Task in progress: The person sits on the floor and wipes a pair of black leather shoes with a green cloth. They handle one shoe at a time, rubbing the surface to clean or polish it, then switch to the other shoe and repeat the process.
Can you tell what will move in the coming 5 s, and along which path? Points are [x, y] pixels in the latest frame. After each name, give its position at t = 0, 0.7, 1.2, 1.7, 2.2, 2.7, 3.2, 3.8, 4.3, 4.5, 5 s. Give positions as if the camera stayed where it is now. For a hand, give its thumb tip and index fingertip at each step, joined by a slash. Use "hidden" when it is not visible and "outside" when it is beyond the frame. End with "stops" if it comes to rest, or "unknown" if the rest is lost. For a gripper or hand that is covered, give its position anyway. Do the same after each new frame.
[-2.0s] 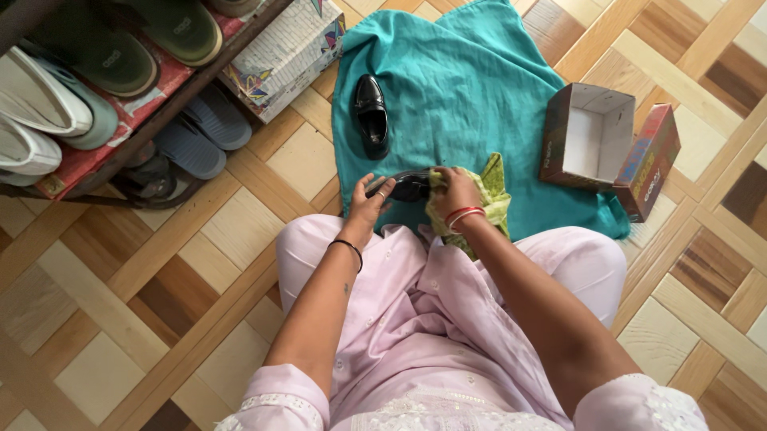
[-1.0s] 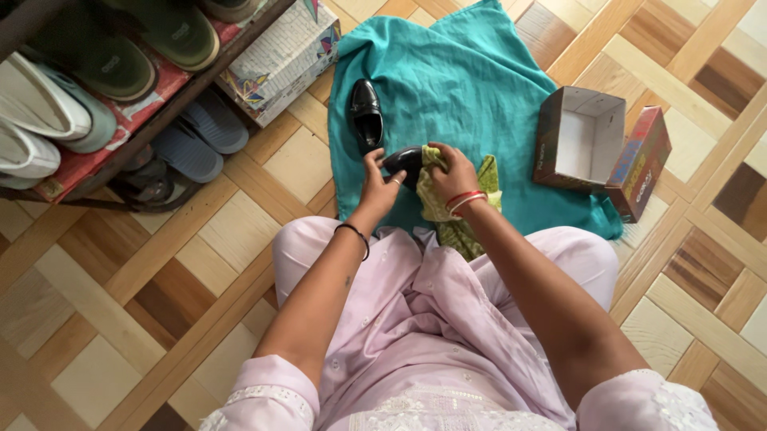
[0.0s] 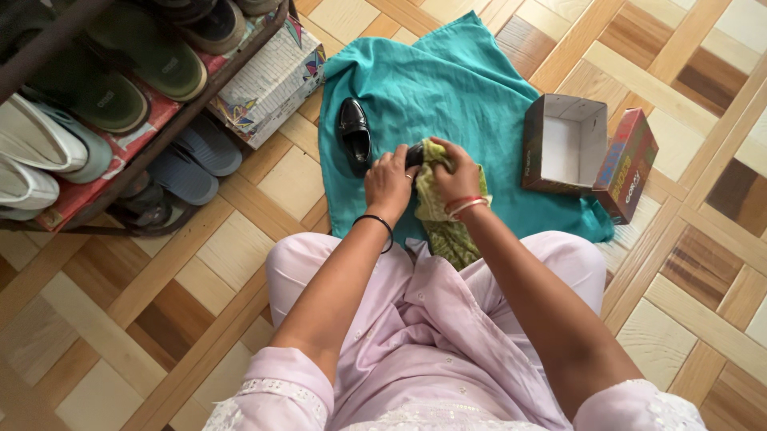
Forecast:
black leather loafer: [412, 157] [410, 157] [420, 155] [416, 158] [421, 166] [421, 163] [425, 162] [424, 167] [427, 177] [429, 169] [424, 166]
green patterned cloth: [446, 213] [449, 216] [445, 211] [451, 215] [448, 222] [461, 218] [463, 218] [461, 216] [455, 221] [451, 220] [458, 210]
left hand: [415, 168]/[404, 148] [412, 171]/[406, 145] [424, 161]/[409, 137] [421, 159]/[414, 137] [425, 163]/[416, 148] [423, 162]/[416, 145] [425, 165]/[418, 146] [428, 168]/[426, 147] [431, 171]/[432, 150] [431, 173]/[431, 151] [424, 180]/[423, 148]
right hand: [438, 163]/[431, 137] [435, 167]/[423, 140] [438, 161]/[438, 138] [426, 166]/[428, 146] [436, 179]/[431, 158] [435, 187]/[429, 163] [438, 189]/[431, 163] [440, 188]/[436, 162] [443, 187]/[439, 162] [442, 173]/[438, 149] [441, 175]/[434, 153]

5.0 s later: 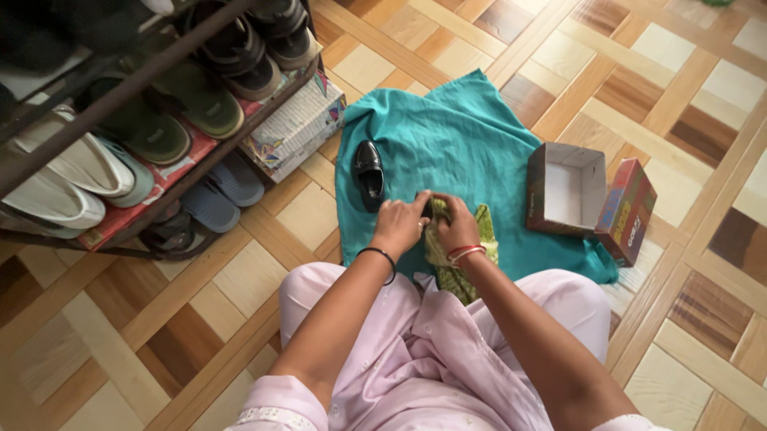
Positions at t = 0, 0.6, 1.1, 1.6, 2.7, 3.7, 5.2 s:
black leather loafer: [428, 207] [399, 203] [383, 190] [403, 201] [410, 206] [388, 170] [396, 173]
green patterned cloth: [460, 249] [451, 260] [426, 256] [438, 233] [445, 237] [439, 242] [441, 243]
left hand: [428, 220]/[427, 191] [385, 200]/[370, 168] [375, 190]/[383, 187] [385, 191]/[404, 199] [388, 194]/[402, 217] [362, 171]/[393, 169] [377, 179]/[385, 187]
right hand: [444, 216]/[437, 195] [423, 231]/[425, 216] [389, 219]/[394, 209] [403, 159]/[421, 133] [432, 164]/[419, 135] [420, 182]/[403, 161] [430, 173]/[417, 164]

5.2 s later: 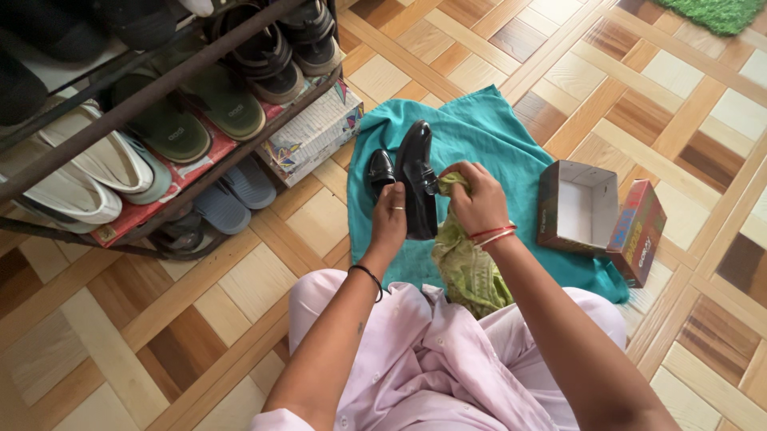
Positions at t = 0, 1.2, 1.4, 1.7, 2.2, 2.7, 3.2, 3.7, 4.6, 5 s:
black leather loafer: [417, 181] [418, 181] [415, 180] [423, 183] [420, 178] [423, 179] [420, 182] [414, 207] [416, 212] [426, 248]
green patterned cloth: [464, 255] [464, 256] [461, 256] [466, 256] [461, 256] [462, 254] [461, 256] [458, 260] [453, 268] [463, 274]
left hand: [399, 186]/[404, 195] [402, 184]/[406, 198] [400, 184]/[406, 194] [405, 187]/[410, 199] [407, 185]/[412, 201] [411, 184]/[417, 203] [402, 187]/[421, 196] [396, 211]/[414, 227] [401, 221]/[415, 217] [419, 248]/[435, 248]
right hand: [457, 183]/[444, 174] [455, 186]/[445, 174] [446, 191]/[434, 177] [459, 182]/[451, 171] [440, 192]/[442, 174] [443, 187]/[448, 170] [447, 193]/[443, 173] [437, 210]/[435, 193] [433, 238]/[436, 209] [462, 255]/[457, 236]

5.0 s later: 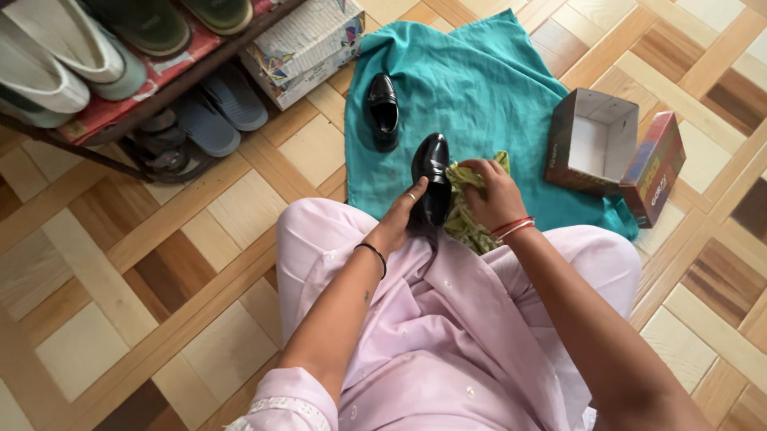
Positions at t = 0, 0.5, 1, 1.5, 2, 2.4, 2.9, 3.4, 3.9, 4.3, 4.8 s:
black leather loafer: [430, 180] [435, 189] [442, 189] [447, 188] [451, 199] [448, 206] [458, 194] [435, 164] [414, 158] [430, 162] [442, 170]
green patterned cloth: [470, 206] [485, 202] [480, 214] [479, 203] [481, 199] [481, 200] [488, 207] [475, 204] [468, 208] [472, 204] [477, 200]
left hand: [423, 177]/[440, 182] [427, 184]/[429, 195] [432, 191]/[436, 190] [432, 190]/[442, 193] [443, 200]/[448, 194] [448, 210]/[449, 197] [444, 203]/[446, 195] [424, 181]/[431, 175] [401, 166]/[413, 167] [416, 170]/[431, 177] [427, 181]/[438, 182]
right hand: [470, 185]/[467, 163] [508, 181]/[525, 149] [486, 188]/[476, 165] [485, 182]/[473, 150] [475, 189]/[454, 171] [471, 192]/[451, 177] [501, 176]/[494, 145] [466, 192]/[463, 161] [462, 201]/[447, 187] [464, 198]/[456, 171] [488, 180]/[479, 162]

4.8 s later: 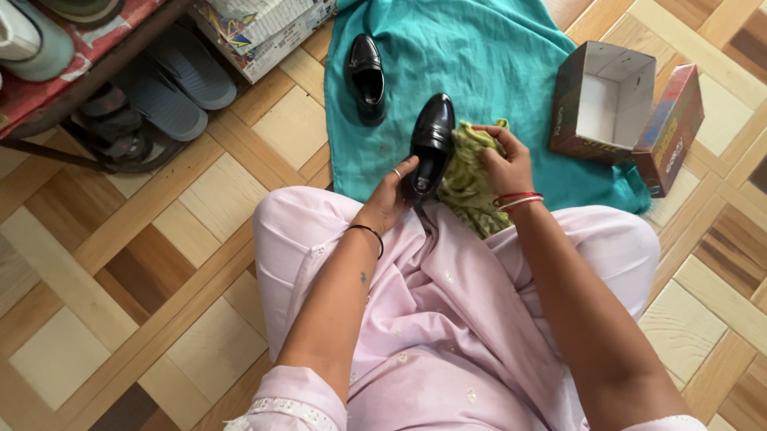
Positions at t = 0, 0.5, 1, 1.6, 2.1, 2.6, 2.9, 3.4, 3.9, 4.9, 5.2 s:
black leather loafer: [430, 145] [427, 145] [428, 148] [440, 164] [445, 163] [436, 163] [442, 159] [431, 158] [439, 158] stops
left hand: [413, 158]/[426, 158] [409, 159]/[423, 161] [416, 160]/[427, 155] [430, 174]/[437, 164] [431, 176]/[438, 165] [420, 169]/[430, 162] [425, 169]/[433, 165] [418, 164]/[431, 162] [424, 168]/[434, 162] [427, 172]/[435, 166] [425, 172]/[435, 175]
right hand: [482, 154]/[471, 134] [476, 167]/[460, 164] [466, 175]/[451, 158] [471, 166]/[449, 137] [489, 151]/[482, 122] [461, 176]/[443, 156] [485, 145]/[482, 121] [468, 172]/[452, 151] [481, 155]/[469, 136] [471, 170]/[454, 145] [488, 150]/[477, 129]

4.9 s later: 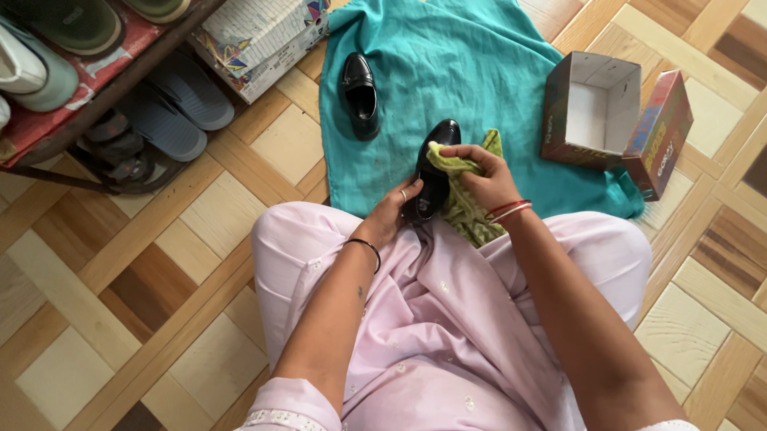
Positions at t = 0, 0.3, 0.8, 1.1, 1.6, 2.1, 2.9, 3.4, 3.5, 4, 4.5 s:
black leather loafer: [433, 171] [434, 171] [436, 186] [436, 177] [422, 170] [412, 161] [414, 155] [428, 138] [439, 140] [435, 142] [411, 154]
left hand: [419, 181]/[428, 174] [418, 182]/[429, 184] [425, 190]/[425, 182] [421, 185]/[432, 179] [407, 177]/[422, 177] [395, 164]/[417, 167] [405, 165]/[420, 167] [431, 142]/[409, 112] [430, 155]/[445, 137] [429, 152]/[429, 137] [387, 146]/[396, 148]
right hand: [462, 177]/[444, 154] [478, 157]/[466, 137] [456, 180]/[435, 163] [470, 157]/[460, 134] [449, 194]/[424, 169] [442, 185]/[439, 142] [437, 177]/[444, 143] [431, 190]/[444, 157] [436, 185]/[451, 152] [445, 164]/[470, 127] [456, 174]/[451, 133]

